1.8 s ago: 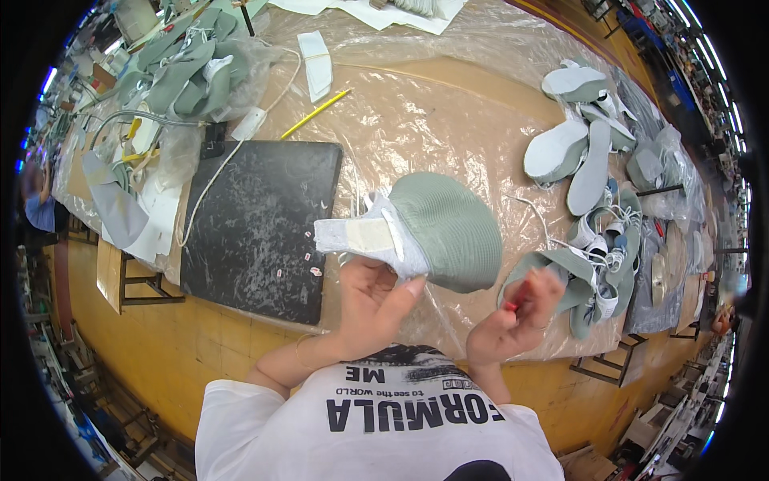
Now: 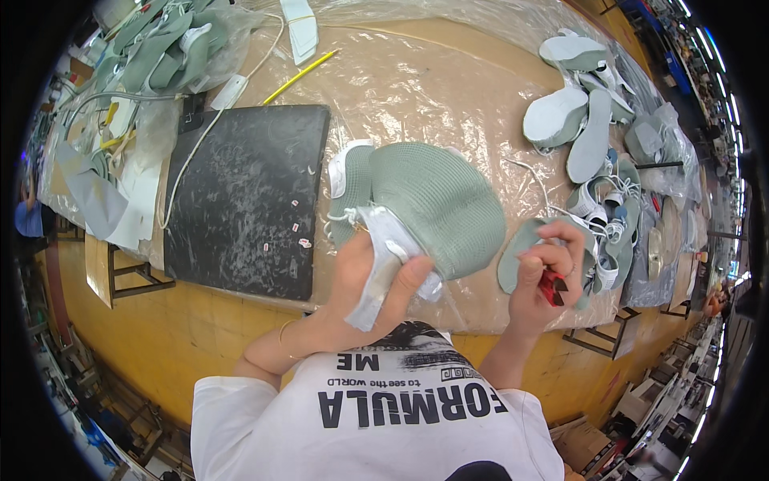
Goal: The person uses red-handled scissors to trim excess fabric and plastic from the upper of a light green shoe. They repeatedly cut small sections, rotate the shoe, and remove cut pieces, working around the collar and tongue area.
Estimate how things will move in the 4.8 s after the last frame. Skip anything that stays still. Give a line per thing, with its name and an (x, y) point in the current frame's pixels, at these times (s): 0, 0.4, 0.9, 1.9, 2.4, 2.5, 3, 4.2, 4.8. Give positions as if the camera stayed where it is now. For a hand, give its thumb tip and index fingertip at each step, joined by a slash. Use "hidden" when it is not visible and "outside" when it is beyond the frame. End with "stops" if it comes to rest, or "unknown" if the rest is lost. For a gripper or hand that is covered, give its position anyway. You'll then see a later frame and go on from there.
light green knit shoe upper with white heel trim: (427, 222) (426, 223) (427, 222) (447, 233) (448, 241) (447, 241) (444, 248) (430, 240) (436, 224)
red-handled scissors: (552, 286) (465, 323) (588, 285) (474, 336) (578, 280) (543, 244) (526, 259) (590, 313) (487, 312)
left hand: (428, 258)/(428, 246) (434, 281)/(437, 254) (422, 259)/(425, 249) (452, 297)/(449, 278) (442, 291)/(439, 275) (439, 309)/(435, 275) (411, 259)/(432, 258) (398, 255)/(413, 240) (431, 291)/(441, 272)
right hand: (531, 258)/(532, 253) (447, 270)/(457, 265) (559, 247)/(571, 243) (450, 291)/(465, 272) (552, 253)/(534, 248) (527, 242)/(519, 233) (481, 247)/(488, 218) (524, 247)/(505, 244) (461, 272)/(471, 259)

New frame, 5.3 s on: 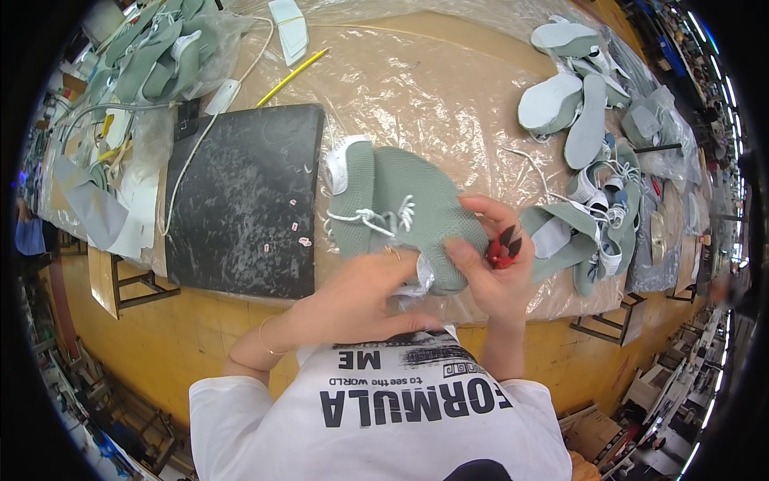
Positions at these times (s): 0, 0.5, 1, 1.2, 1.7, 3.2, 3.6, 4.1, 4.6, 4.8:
light green knit shoe upper with white heel trim: (428, 222) (425, 219) (426, 226) (428, 224) (427, 231) (428, 213) (434, 210) (454, 219) (460, 281) (436, 281)
red-handled scissors: (502, 249) (473, 302) (543, 236) (494, 279) (516, 247) (508, 255) (568, 237) (535, 273) (542, 243) (495, 221)
left hand: (421, 300)/(426, 271) (423, 280)/(428, 259) (417, 275)/(426, 258) (425, 283)/(433, 259) (423, 279)/(432, 256) (428, 285)/(437, 237) (427, 278)/(435, 221) (435, 303)/(440, 228) (433, 292)/(435, 270) (430, 286)/(431, 269)
right hand: (447, 247)/(461, 201) (452, 265)/(460, 256) (493, 237)/(500, 234) (450, 263)/(469, 242) (472, 248)/(483, 241) (467, 234)/(479, 227) (544, 225)/(536, 219) (504, 245)/(503, 237) (507, 238)/(500, 236) (472, 222)/(468, 215)

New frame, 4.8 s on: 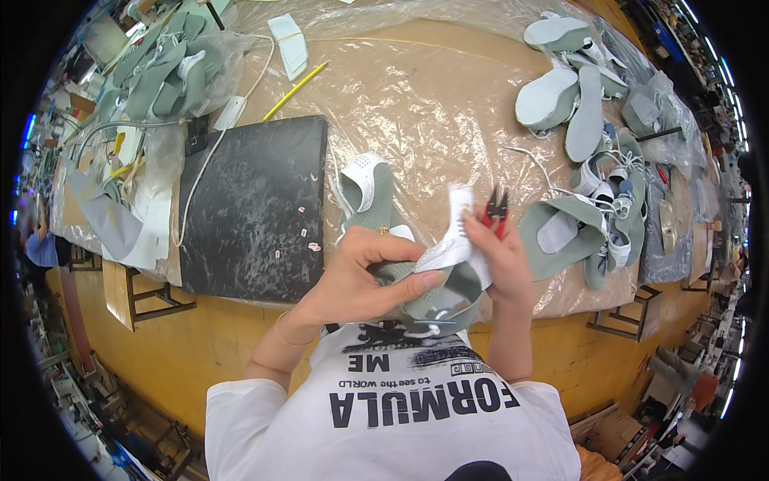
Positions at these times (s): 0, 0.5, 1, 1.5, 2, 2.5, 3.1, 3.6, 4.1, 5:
light green knit shoe upper with white heel trim: (439, 277) (426, 258) (425, 256) (422, 256) (420, 251) (425, 243) (423, 236) (416, 241) stops
red-handled scissors: (495, 215) (499, 267) (472, 250) (466, 242) (498, 238) (526, 234) (528, 234) (467, 228) stops
left hand: (432, 280)/(433, 264) (416, 257)/(420, 245) (407, 263)/(419, 246) (406, 259)/(418, 249) (406, 246)/(419, 237) (388, 228)/(402, 217) (389, 222)/(398, 211) (407, 240)/(415, 230) (408, 241)/(413, 230) (407, 241)/(413, 224)
right hand: (471, 217)/(468, 212) (459, 279)/(458, 239) (447, 272)/(439, 237) (441, 267)/(435, 234) (444, 250)/(440, 221) (532, 247)/(529, 217) (516, 230)/(532, 199) (442, 248)/(432, 212) stops

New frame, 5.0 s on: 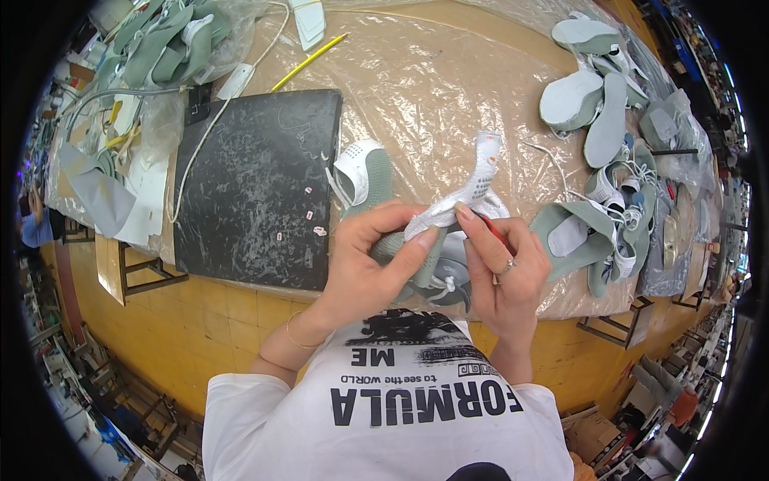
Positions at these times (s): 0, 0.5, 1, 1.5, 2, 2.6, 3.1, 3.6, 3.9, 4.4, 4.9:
light green knit shoe upper with white heel trim: (439, 240) (443, 239) (438, 242) (440, 244) (434, 243) (442, 286) (444, 294) (442, 304) (450, 295) (440, 304) (438, 307)
red-handled scissors: (490, 226) (486, 234) (481, 241) (474, 222) (483, 239) (507, 279) (467, 270) (454, 291) (496, 257) (496, 270) (492, 266)
left hand: (429, 239)/(436, 219) (435, 235)/(438, 222) (437, 244)/(434, 232) (438, 245)/(436, 229) (438, 251)/(436, 229) (441, 263)/(445, 257) (447, 275)/(447, 265) (450, 280)/(445, 272) (452, 281)/(444, 278) (446, 282)/(441, 280) (446, 285)/(441, 283)
right hand: (464, 248)/(458, 211) (463, 258)/(460, 226) (455, 256)/(445, 226) (454, 252)/(451, 222) (458, 258)/(454, 229) (482, 253)/(493, 224) (486, 258)/(475, 234) (471, 276)/(465, 253) (504, 242)/(505, 215) (466, 290)/(458, 262) (472, 285)/(448, 267)

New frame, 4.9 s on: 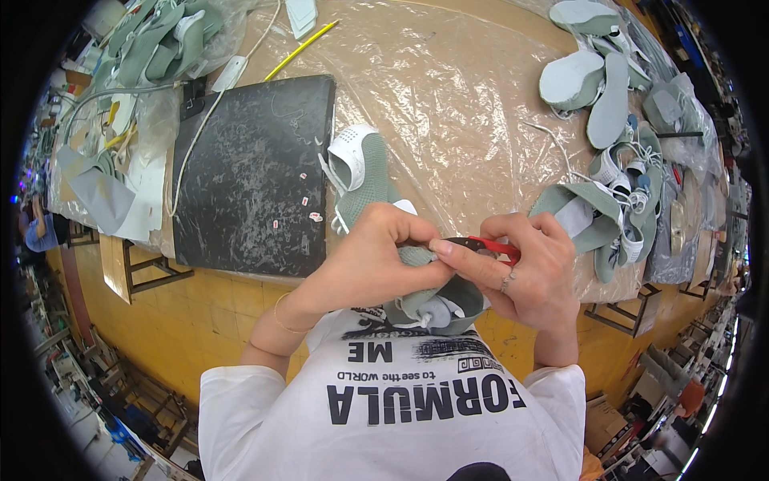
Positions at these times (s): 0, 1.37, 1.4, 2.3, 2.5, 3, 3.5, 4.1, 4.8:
light green knit shoe upper with white heel trim: (435, 291) (436, 292) (436, 292) (436, 290) (450, 245) (439, 214) (417, 210) (429, 207) (439, 200)
red-handled scissors: (490, 247) (494, 239) (492, 240) (485, 241) (558, 197) (506, 191) (542, 211) (473, 258) (479, 259)
left hand: (443, 268)/(438, 266) (452, 267)/(445, 264) (452, 266)/(446, 265) (452, 265)/(445, 261) (444, 227)/(437, 227) (424, 254)/(423, 238) (408, 229)/(411, 250) (419, 221)/(417, 249) (432, 209)/(425, 245)
right hand: (471, 268)/(443, 248) (478, 273)/(453, 247) (477, 273)/(452, 248) (473, 267)/(449, 245) (527, 213)/(560, 158) (460, 195)/(475, 161) (485, 218)/(516, 150) (447, 277)/(435, 251) (455, 270)/(430, 247)

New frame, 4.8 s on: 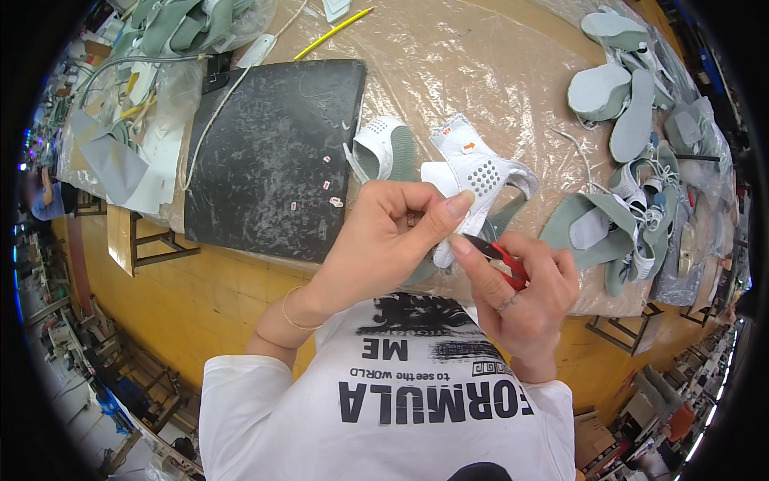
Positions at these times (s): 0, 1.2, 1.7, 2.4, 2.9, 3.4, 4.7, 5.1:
light green knit shoe upper with white heel trim: (471, 195) (468, 188) (471, 195) (441, 217) (448, 200) stops
red-handled scissors: (505, 259) (494, 255) (508, 242) (526, 217) (539, 234) (517, 228) (504, 235) (501, 227)
left hand: (465, 203)/(453, 239) (461, 204)/(447, 232) (466, 214)/(454, 234) (413, 251)/(409, 160) (443, 213)/(444, 182) (442, 221)/(447, 189) (442, 230)/(447, 209) (450, 231)/(458, 206)
right hand: (478, 268)/(459, 242) (488, 260)/(491, 228) (480, 261)/(475, 228) (489, 197)/(501, 181) (482, 212)/(510, 184) (480, 201)/(499, 197) (467, 248)/(462, 206) (473, 240)/(465, 204)

